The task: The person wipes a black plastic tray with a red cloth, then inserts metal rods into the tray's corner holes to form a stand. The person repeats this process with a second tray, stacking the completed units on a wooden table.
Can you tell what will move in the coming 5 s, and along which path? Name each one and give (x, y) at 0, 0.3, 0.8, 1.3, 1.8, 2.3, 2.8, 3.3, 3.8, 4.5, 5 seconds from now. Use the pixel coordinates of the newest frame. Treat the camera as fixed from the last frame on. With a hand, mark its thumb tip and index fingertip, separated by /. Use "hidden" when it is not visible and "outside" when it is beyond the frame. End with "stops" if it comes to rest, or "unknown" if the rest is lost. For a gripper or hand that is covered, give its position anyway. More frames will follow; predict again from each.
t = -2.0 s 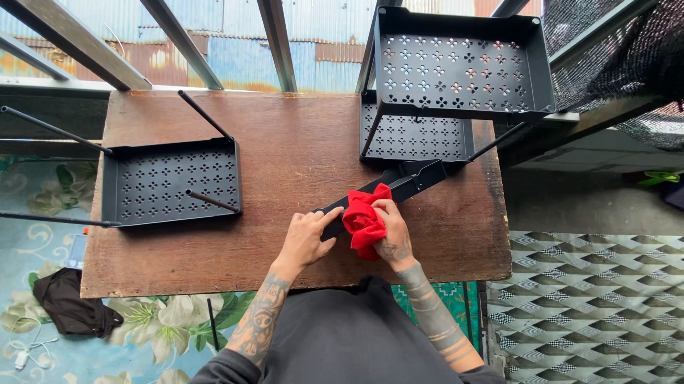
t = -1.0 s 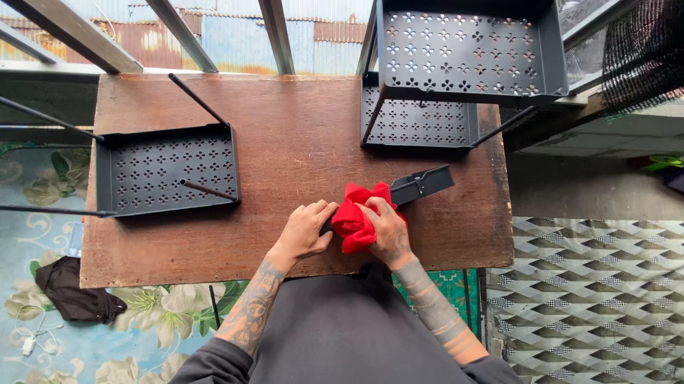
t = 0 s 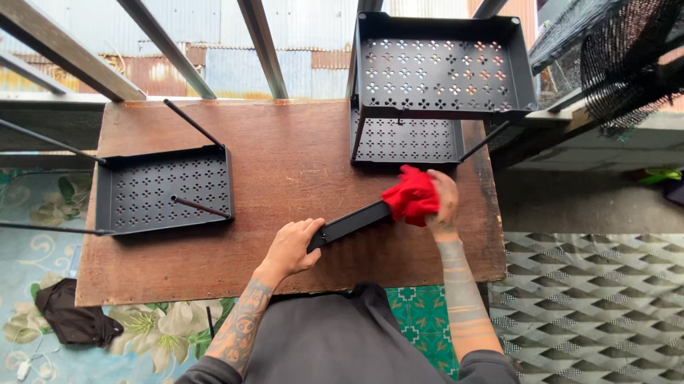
red cloth: (411, 196) (430, 201) (429, 217) (316, 196) (352, 174) (350, 200) (330, 169) (296, 206) (425, 208) (424, 225) (424, 225)
black perforated tray: (372, 214) (349, 204) (337, 214) (342, 213) (334, 208) (331, 203) (329, 207) (334, 209) (335, 211) (329, 217) (277, 176)
left hand: (318, 248)/(322, 219) (311, 254)/(321, 232) (308, 269)/(319, 255) (283, 227)/(271, 202) (282, 222)/(272, 199) (279, 222)/(269, 198) (279, 223)/(268, 200) (278, 224)/(268, 201) (290, 239)/(268, 215) (262, 243)/(252, 214) (162, 218)/(151, 176)
right hand: (424, 193)/(430, 179) (438, 199)/(454, 188) (432, 221)/(453, 213) (309, 218)/(323, 192) (362, 194)/(362, 179) (352, 225)/(353, 220) (331, 192)/(330, 181) (302, 228)/(297, 218) (447, 216)/(451, 206) (397, 212)/(399, 205) (396, 185)/(393, 155)

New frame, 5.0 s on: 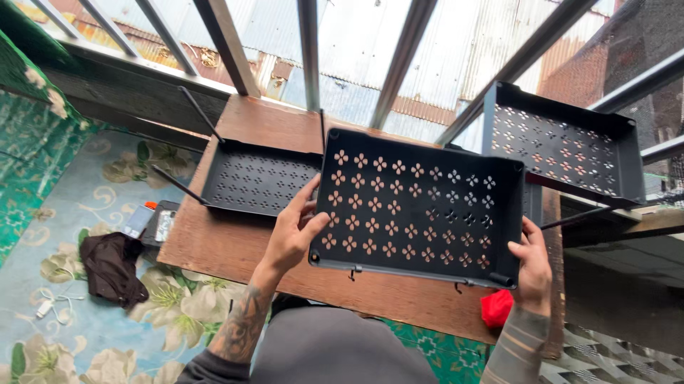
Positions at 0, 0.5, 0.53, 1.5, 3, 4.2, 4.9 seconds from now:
black perforated tray: (417, 209) (306, 147) (303, 146) (283, 129) (282, 137) (253, 126) (257, 142)
left hand: (324, 219)/(318, 178) (157, 171)/(166, 147) (153, 174)/(162, 149) (195, 180)/(194, 172) (226, 200)/(217, 200) (325, 202)/(327, 196) (317, 231)/(301, 208)
right hand: (515, 247)/(513, 218) (401, 172)/(400, 146) (395, 168)/(395, 143) (356, 145)/(357, 121) (356, 159)/(362, 135) (331, 154)/(341, 131) (353, 168)/(360, 157)

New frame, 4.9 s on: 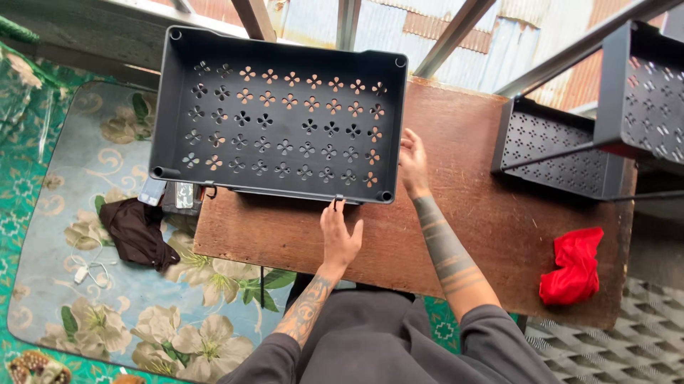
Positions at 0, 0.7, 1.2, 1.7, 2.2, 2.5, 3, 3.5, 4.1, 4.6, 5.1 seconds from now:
black perforated tray: (280, 115) (266, 119) (313, 121) (332, 108) (345, 110) (350, 112) (357, 126) (364, 132) (357, 131) (351, 130) (317, 134)
black tray with four rods: (294, 196) hidden hidden (314, 210) (334, 168) (345, 147) stops
left hand: (361, 220)/(342, 196) (361, 227)/(340, 208) (317, 240)/(315, 229) (281, 213)/(282, 196) (361, 245)/(366, 226) (379, 230)/(399, 210) (381, 236)/(402, 215) (357, 246)/(369, 227) (275, 216)/(283, 187) (253, 192)/(266, 169) (176, 164)/(178, 149)
right hand: (399, 143)/(404, 126) (374, 148)/(375, 138) (388, 217)/(390, 202) (356, 246)/(373, 216) (360, 229)/(361, 210) (367, 230)/(364, 220) (380, 235)/(372, 220) (401, 239)/(379, 204) (406, 243)/(394, 208) (375, 249)/(376, 209) (372, 231)/(368, 208)

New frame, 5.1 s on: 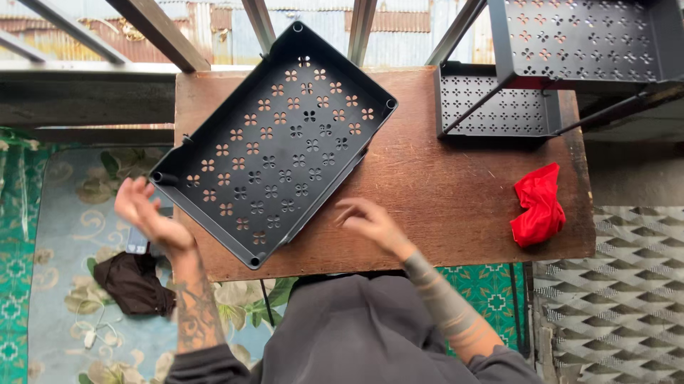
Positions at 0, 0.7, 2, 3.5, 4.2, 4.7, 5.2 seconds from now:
black perforated tray: (274, 145) (253, 151) (328, 124) (323, 131) (317, 130) (330, 122) (328, 127)
black tray with four rods: (319, 151) (319, 151) (319, 151) (319, 151) hidden hidden (340, 204)
left hand: (143, 206)/(144, 192) (356, 210)/(330, 187) (311, 233)/(317, 211) (312, 238)/(312, 205) (380, 218)/(373, 185) (416, 206)/(417, 166) (313, 231)/(283, 210)
right hand: (347, 223)/(339, 202) (371, 158)/(367, 152) (335, 255)/(318, 240) (320, 244)/(299, 227) (431, 194)/(398, 180) (414, 193)/(389, 174) (418, 187)/(391, 169)

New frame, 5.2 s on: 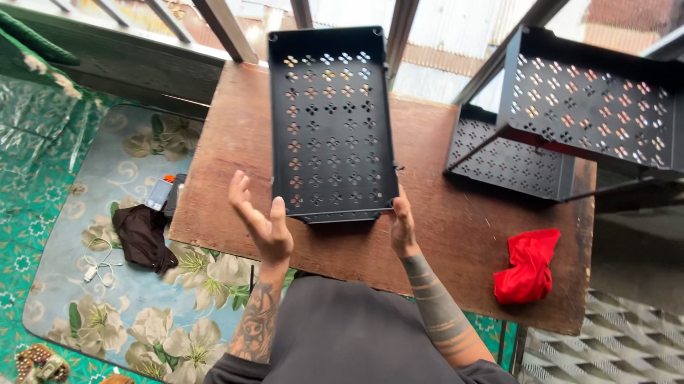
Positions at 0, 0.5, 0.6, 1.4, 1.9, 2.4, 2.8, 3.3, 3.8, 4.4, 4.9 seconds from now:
black perforated tray: (332, 125) (332, 118) (332, 122) (309, 145) (311, 125) (306, 88) (296, 62) (290, 46) stops
black tray with four rods: (342, 219) (337, 217) (339, 219) (336, 199) (335, 187) (316, 158) (306, 137) (301, 124) stops
left hand: (284, 200)/(266, 175) (282, 195)/(285, 177) (282, 196)/(285, 177) (329, 239)/(271, 213) (276, 207)/(242, 181) (244, 136)/(226, 110) (234, 98)/(219, 70) (228, 77)/(222, 55) (228, 69)/(221, 48) (226, 71)/(220, 54) (237, 82)/(207, 57)
right hand: (396, 199)/(380, 180) (396, 197)/(385, 177) (396, 197)/(385, 177) (429, 113)/(437, 95) (408, 122)/(417, 107) (383, 131)/(402, 125) (364, 119)/(385, 119) (353, 106)/(376, 107) (348, 95)/(371, 98) (348, 93)/(371, 94) (354, 104)/(388, 100)

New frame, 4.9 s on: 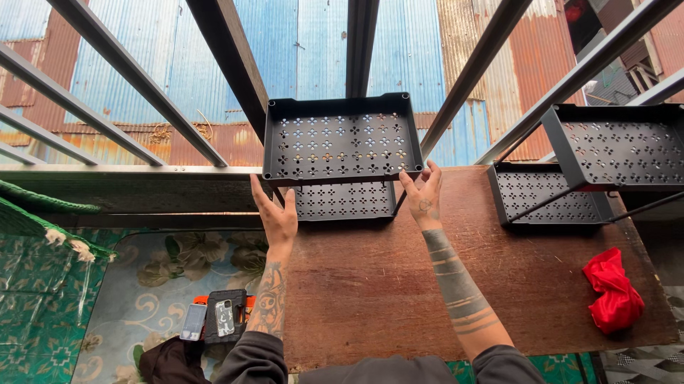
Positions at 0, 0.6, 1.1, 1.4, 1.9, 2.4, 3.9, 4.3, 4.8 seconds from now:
black perforated tray: (341, 140) (328, 130) stops
black tray with four rods: (341, 198) (332, 183) stops
black two-tier rack: (593, 171) (593, 171) (593, 171) (608, 160) (607, 177) (556, 223) (436, 284) (432, 288) (436, 291)
left hand: (291, 190)/(253, 174) (406, 221)/(399, 197) (531, 226)/(525, 195) (534, 198)/(523, 176) (524, 219)/(523, 215) (469, 275)/(472, 269) (347, 319)/(351, 307) (338, 321)/(344, 310) (336, 333)/(338, 325)
right hand: (402, 175)/(429, 161) (458, 201)/(488, 184) (566, 223)/(583, 209) (588, 201)/(588, 195) (587, 204)/(577, 202) (537, 254)/(522, 250) (373, 342)/(363, 335) (372, 348)/(360, 341) (367, 346)/(356, 339)

